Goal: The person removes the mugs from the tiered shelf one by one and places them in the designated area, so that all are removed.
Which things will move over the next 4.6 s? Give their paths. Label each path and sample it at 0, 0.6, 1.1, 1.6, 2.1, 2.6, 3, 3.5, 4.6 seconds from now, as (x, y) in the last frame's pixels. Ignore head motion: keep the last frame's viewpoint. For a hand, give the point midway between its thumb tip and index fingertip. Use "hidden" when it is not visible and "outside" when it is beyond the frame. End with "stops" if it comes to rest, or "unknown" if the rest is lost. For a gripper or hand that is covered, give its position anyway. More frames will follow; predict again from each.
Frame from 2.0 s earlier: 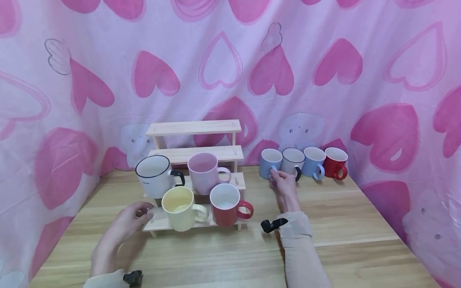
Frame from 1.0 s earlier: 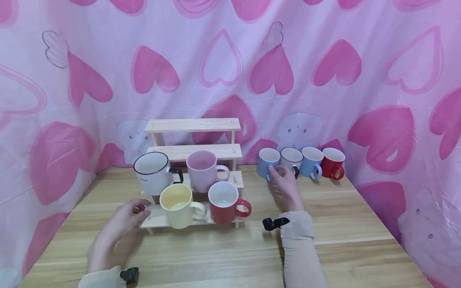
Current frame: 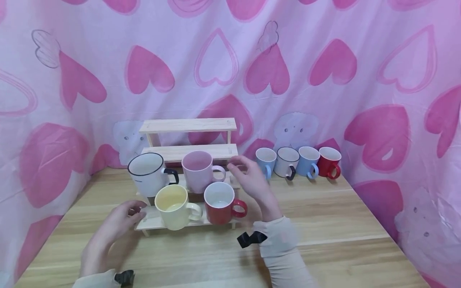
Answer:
pink mug: (198, 171) (198, 171) (198, 171) (199, 171) (203, 167) (207, 159) (235, 149) (257, 150) (328, 164)
right hand: (229, 164) (215, 170) (216, 172) (216, 173) (219, 170) (225, 164) (249, 157) (273, 162) (345, 174)

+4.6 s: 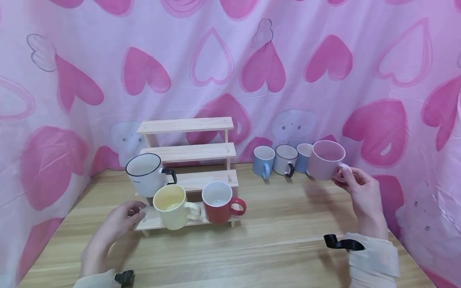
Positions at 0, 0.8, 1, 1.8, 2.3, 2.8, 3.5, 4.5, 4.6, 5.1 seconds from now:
pink mug: (326, 160) (348, 177) (347, 178) (345, 181) stops
right hand: (343, 169) (364, 186) (361, 187) (358, 189) (357, 192) (357, 195) (362, 167) (191, 171) (181, 171) (162, 171)

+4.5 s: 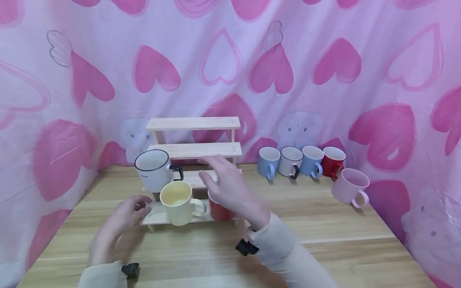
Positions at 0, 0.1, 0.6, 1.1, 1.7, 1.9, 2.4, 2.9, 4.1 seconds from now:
large white mug with black rim and handle: (154, 170) (154, 170) (154, 170) (154, 170) (154, 170) (157, 168) (157, 156) (189, 141) (297, 156)
right hand: (199, 167) (188, 167) (170, 167) (169, 172) (172, 170) (174, 168) (175, 158) (208, 147) (313, 168)

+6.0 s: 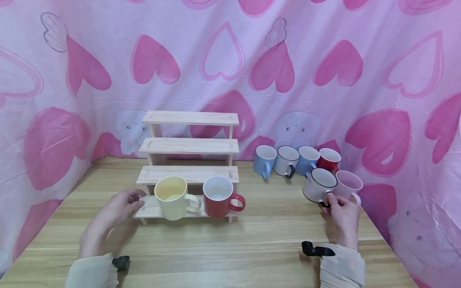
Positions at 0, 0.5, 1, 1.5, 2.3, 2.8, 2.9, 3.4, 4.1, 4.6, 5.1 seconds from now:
red mug with white interior: (218, 197) (218, 197) (218, 197) (218, 197) (218, 197) (218, 197) (218, 197) (219, 197) (224, 193) (253, 179) (282, 176)
right hand: (331, 198) (332, 198) (336, 195) (324, 179) (242, 192) (236, 202) (237, 203) (239, 204) (244, 200) (272, 189) (296, 189)

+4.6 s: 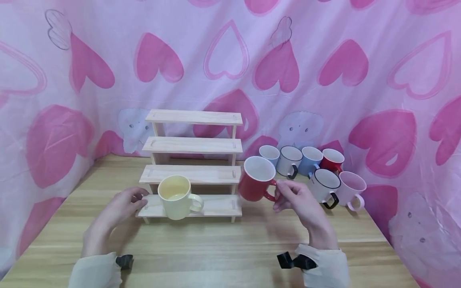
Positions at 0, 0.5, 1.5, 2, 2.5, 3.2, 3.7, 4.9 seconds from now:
red mug with white interior: (256, 179) (286, 177) (302, 184) stops
right hand: (276, 190) (300, 190) (312, 196) (310, 196) (310, 198) (310, 197) (321, 192) (238, 188)

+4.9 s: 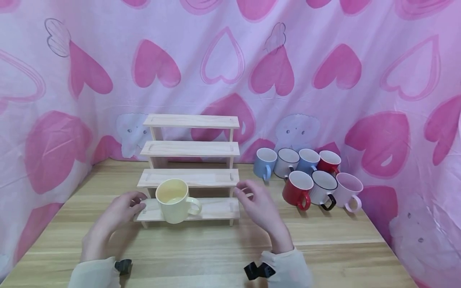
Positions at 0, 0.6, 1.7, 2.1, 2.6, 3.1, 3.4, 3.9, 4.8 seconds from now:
pale yellow mug: (174, 201) (174, 201) (173, 201) (171, 201) (167, 211) (183, 192) (203, 182) (237, 170) (272, 181)
right hand: (236, 190) (202, 203) (196, 210) (194, 211) (193, 210) (207, 195) (225, 185) (256, 182) (282, 198)

